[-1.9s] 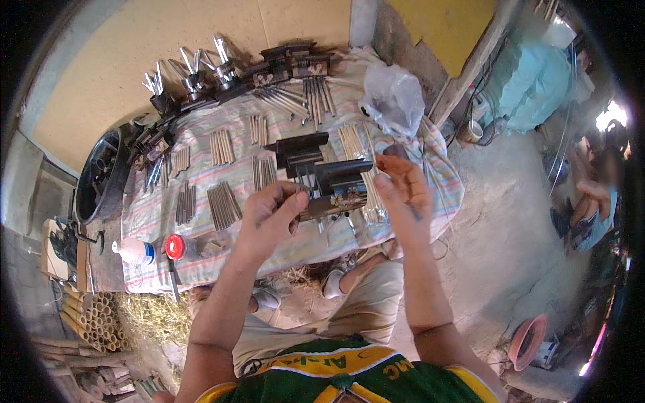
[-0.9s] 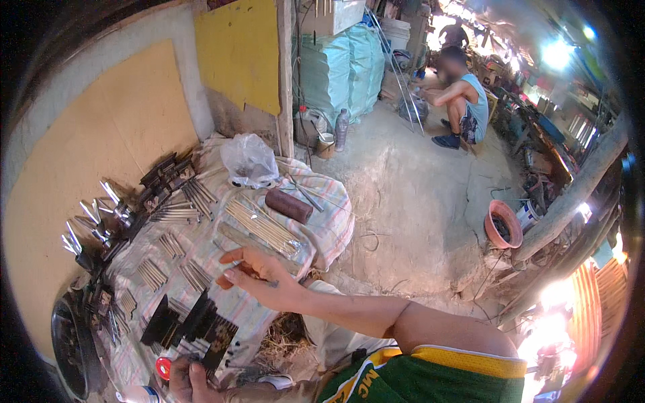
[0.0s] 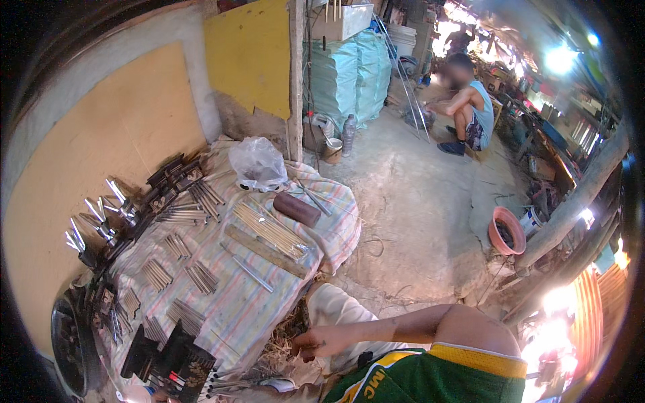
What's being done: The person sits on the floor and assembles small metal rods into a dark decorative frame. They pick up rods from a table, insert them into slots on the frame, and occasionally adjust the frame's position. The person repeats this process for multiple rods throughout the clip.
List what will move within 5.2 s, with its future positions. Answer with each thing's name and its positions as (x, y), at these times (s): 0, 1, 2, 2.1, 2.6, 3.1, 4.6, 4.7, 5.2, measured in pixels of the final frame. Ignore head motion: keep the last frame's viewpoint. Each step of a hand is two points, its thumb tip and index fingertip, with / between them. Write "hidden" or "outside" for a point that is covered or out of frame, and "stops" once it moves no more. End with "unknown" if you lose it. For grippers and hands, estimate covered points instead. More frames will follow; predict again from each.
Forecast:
dark floral wind chime frame with hanging metal rods: (175, 363) (98, 376) (64, 314) (62, 311) (89, 335) (106, 336) (111, 347) stops
left hand: (168, 396)/(170, 388) outside (63, 349)/(46, 326) (48, 324)/(46, 319) (80, 336)/(83, 341) (103, 344)/(104, 345) (243, 400)/(236, 397) outside outside
right hand: (302, 357)/(296, 354) (411, 385)/(396, 394) (359, 364)/(353, 367) (352, 346)/(348, 345) (373, 336)/(377, 335) (360, 335)/(360, 333) (376, 334)/(369, 343) (391, 328)/(383, 345) (386, 335)/(376, 352)

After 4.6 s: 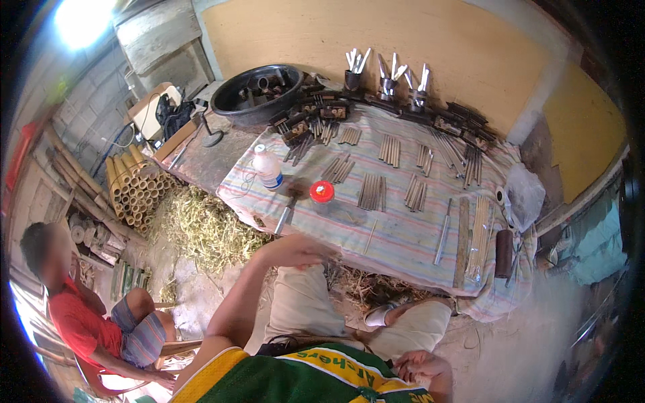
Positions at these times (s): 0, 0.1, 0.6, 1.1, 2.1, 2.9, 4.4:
left hand: (319, 267)/(316, 259) (298, 273)/(289, 277) (298, 287)/(287, 294) (297, 278)/(287, 292) (298, 271)/(290, 296) (302, 271)/(293, 298) (295, 277)/(293, 297)
right hand: (410, 368)/(396, 364) (414, 380)/(392, 376) (403, 377)/(382, 372) (392, 379)/(382, 377) (399, 383)/(385, 379) (402, 373)/(391, 371) (399, 377)/(392, 375)

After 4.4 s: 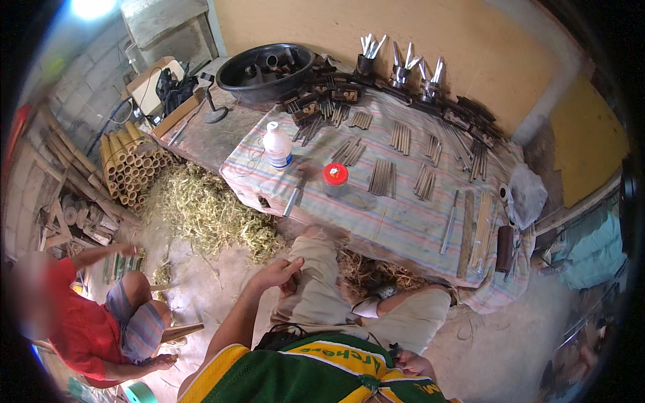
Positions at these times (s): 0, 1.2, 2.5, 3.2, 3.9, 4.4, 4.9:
dark carved bamboo cylinder with curved roof: hidden hidden (321, 34) (447, 221) (437, 226) (457, 180) (456, 175)
left hand: (301, 261)/(297, 281) (267, 63)/(263, 64) (309, 19)/(309, 18) (408, 211)/(415, 214) (362, 267)/(363, 264) (320, 260)/(328, 252) (312, 252)/(323, 245)
right hand: (398, 364)/(391, 363) (380, 252)/(386, 232) (377, 248)/(385, 220) (448, 229)/(446, 214) (439, 225)/(441, 222) (455, 179)/(456, 183) (460, 177)/(460, 184)

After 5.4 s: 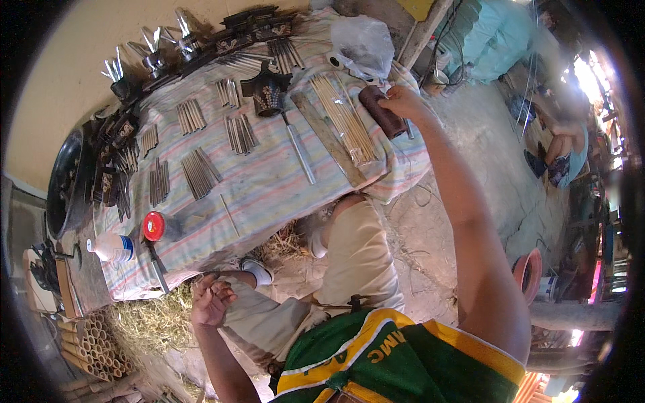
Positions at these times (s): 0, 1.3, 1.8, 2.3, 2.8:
large spool of brown thread: (382, 111) (472, 130) (434, 130) (402, 115) (391, 119)
left hand: (207, 292)/(211, 275) (399, 264)/(405, 262) (136, 390)/(139, 386) outside outside
right hand: (378, 101)/(387, 96) (487, 112)/(462, 105) (447, 110)/(435, 112) (392, 97)/(395, 103) (375, 109)/(397, 107)

